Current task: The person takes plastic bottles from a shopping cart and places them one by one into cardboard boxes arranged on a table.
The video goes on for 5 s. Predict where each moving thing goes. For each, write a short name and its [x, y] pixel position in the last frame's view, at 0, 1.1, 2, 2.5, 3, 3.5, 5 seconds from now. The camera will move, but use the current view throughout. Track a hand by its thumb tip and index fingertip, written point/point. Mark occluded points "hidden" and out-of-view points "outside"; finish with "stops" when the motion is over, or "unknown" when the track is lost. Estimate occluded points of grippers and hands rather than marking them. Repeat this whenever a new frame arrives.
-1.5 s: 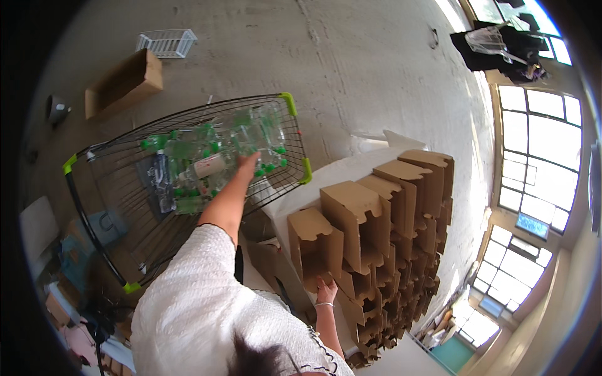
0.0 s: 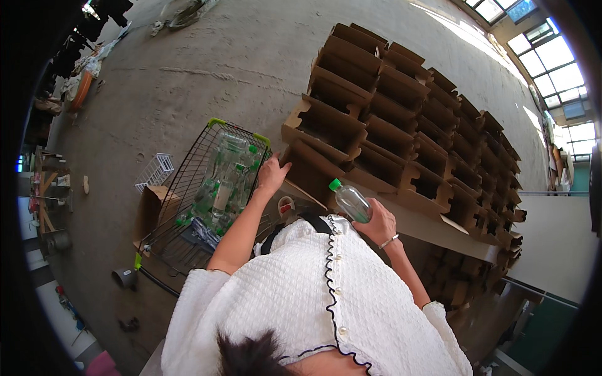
small brown cardboard box: [309, 174] [317, 185] [323, 188] [323, 184] [319, 187] [315, 185] [377, 226]
clear plastic bottle with green cap: [351, 201] [311, 186] [322, 190] hidden hidden hidden hidden
left hand: [285, 160]/[277, 161] [290, 184]/[287, 190] [301, 206]/[295, 182] [299, 185]/[290, 159] [292, 186]/[295, 176] [293, 183]/[284, 169] [367, 212]/[356, 199]
right hand: [355, 223]/[365, 201] [325, 191]/[321, 185] [348, 198]/[348, 193] [339, 207]/[350, 194] [339, 201]/[344, 193] [335, 193]/[343, 182] [388, 236]/[373, 233]

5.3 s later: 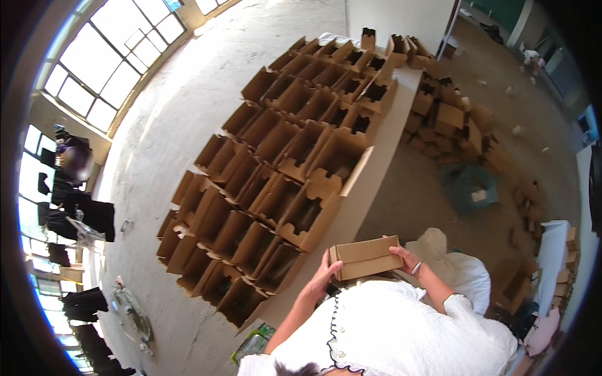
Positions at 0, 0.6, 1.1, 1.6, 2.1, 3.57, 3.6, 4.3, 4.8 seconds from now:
small brown cardboard box: [366, 258] [410, 203] [445, 131] [434, 95] [401, 84] stops
left hand: [341, 263]/[330, 249] [389, 196]/[376, 196] [423, 122]/[415, 130] [416, 97]/[417, 104] [399, 112]/[398, 118] [433, 127]/[430, 127] [432, 127]/[430, 127] [435, 159]/[431, 157] [437, 154]/[433, 151]
right hand: [392, 248]/[383, 242] [430, 201]/[418, 204] [462, 140]/[451, 144] [451, 100]/[444, 107] [405, 77]/[400, 81] [411, 58]/[413, 59] [410, 59]/[411, 59] [414, 60]/[411, 64] [412, 70]/[414, 70]

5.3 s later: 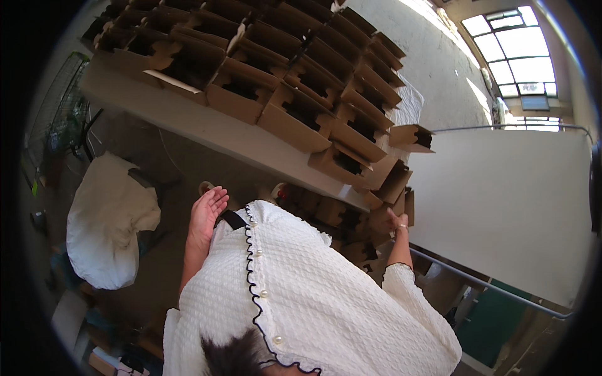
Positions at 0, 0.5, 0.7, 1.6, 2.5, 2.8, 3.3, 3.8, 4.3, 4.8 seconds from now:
small brown cardboard box: [399, 209] [467, 163] [403, 29] [101, 86] [90, 66] [108, 68] [114, 68] [111, 73] [104, 77] [92, 70]
clear plastic bottle with green cap: hidden hidden hidden hidden hidden hidden [82, 138] [78, 134] [62, 86] [87, 67]
left hand: [213, 192]/[222, 189] [180, 182]/[188, 177] [150, 191]/[157, 186] [99, 194]/[103, 188] [73, 118]/[78, 114] [52, 131]/[56, 128] [82, 140]/[82, 137] [77, 140]/[76, 140] [55, 99]/[59, 93] [76, 78]/[86, 69]
right hand: [397, 212]/[403, 218] [445, 174]/[444, 177] [368, 77]/[370, 77] [116, 91]/[112, 90] [100, 83]/[98, 80] [114, 87]/[116, 80] [111, 85]/[117, 80] [107, 90]/[113, 86] [110, 93]/[113, 93] [97, 90]/[99, 88]

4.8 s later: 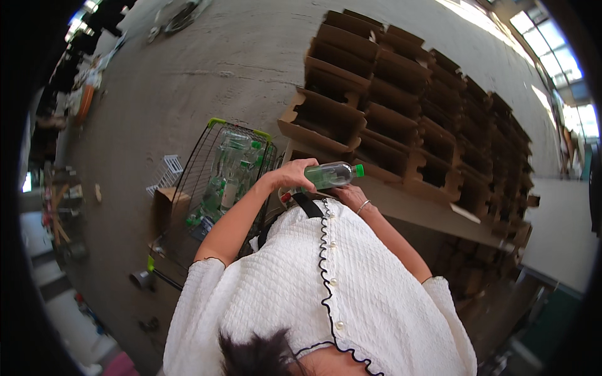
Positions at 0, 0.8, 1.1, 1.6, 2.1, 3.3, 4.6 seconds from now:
clear plastic bottle with green cap: [331, 175] [318, 176] [317, 178] [315, 179] hidden hidden hidden
left hand: [313, 191]/[316, 173] [306, 188]/[308, 167] [302, 180]/[308, 170] [321, 187]/[328, 179] [288, 182]/[288, 171] [304, 174]/[299, 171] [303, 177]/[295, 165]
right hand: [336, 196]/[331, 192] [337, 201]/[334, 195] [337, 201]/[334, 196] [339, 201]/[335, 196] [345, 201]/[337, 189] [337, 184]/[334, 166] [348, 176]/[353, 174]

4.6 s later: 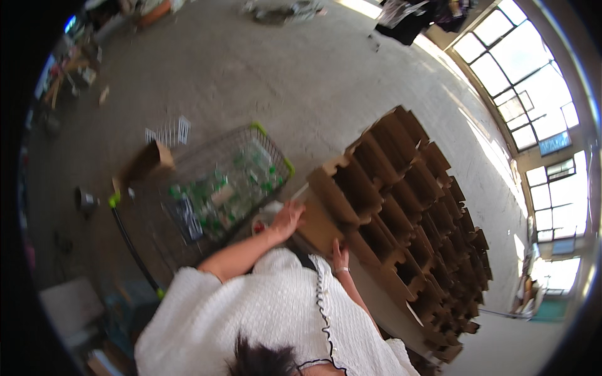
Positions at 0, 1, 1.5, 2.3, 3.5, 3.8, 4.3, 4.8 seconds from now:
small brown cardboard box: [318, 224] [315, 229] [321, 239] [350, 292] [402, 354] [419, 346] [421, 337] [422, 335]
left hand: [300, 221]/[300, 208] [297, 214]/[290, 198] [293, 232]/[289, 216] [344, 268]/[333, 262] [401, 340]/[390, 335] [414, 338]/[403, 337] [414, 333]/[405, 331] [414, 330]/[406, 328]
right hand: [333, 239]/[336, 240] [326, 238]/[320, 240] [333, 244]/[327, 240] [345, 309]/[337, 297] [395, 364]/[385, 356] [416, 355]/[406, 351] [421, 340]/[413, 340] [418, 337]/[414, 337]

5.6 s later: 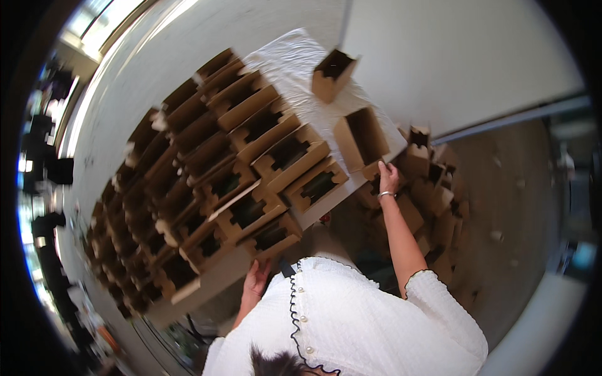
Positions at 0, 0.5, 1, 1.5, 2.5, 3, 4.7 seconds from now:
open brown cardboard box: [362, 139] [415, 127] [175, 248] [197, 349] [181, 343] [162, 334] [152, 322]
left hand: [255, 261]/[256, 255] [285, 289]/[286, 291] [209, 330]/[205, 318] [207, 363]/[207, 358] [178, 340]/[183, 341] [153, 333]/[157, 331] [166, 334]/[145, 324]
right hand: [380, 163]/[386, 165] [396, 139]/[391, 137] [203, 252]/[193, 239] [193, 326]/[201, 319] [174, 324]/[178, 323] [160, 318]/[161, 313] [157, 304]/[159, 296]

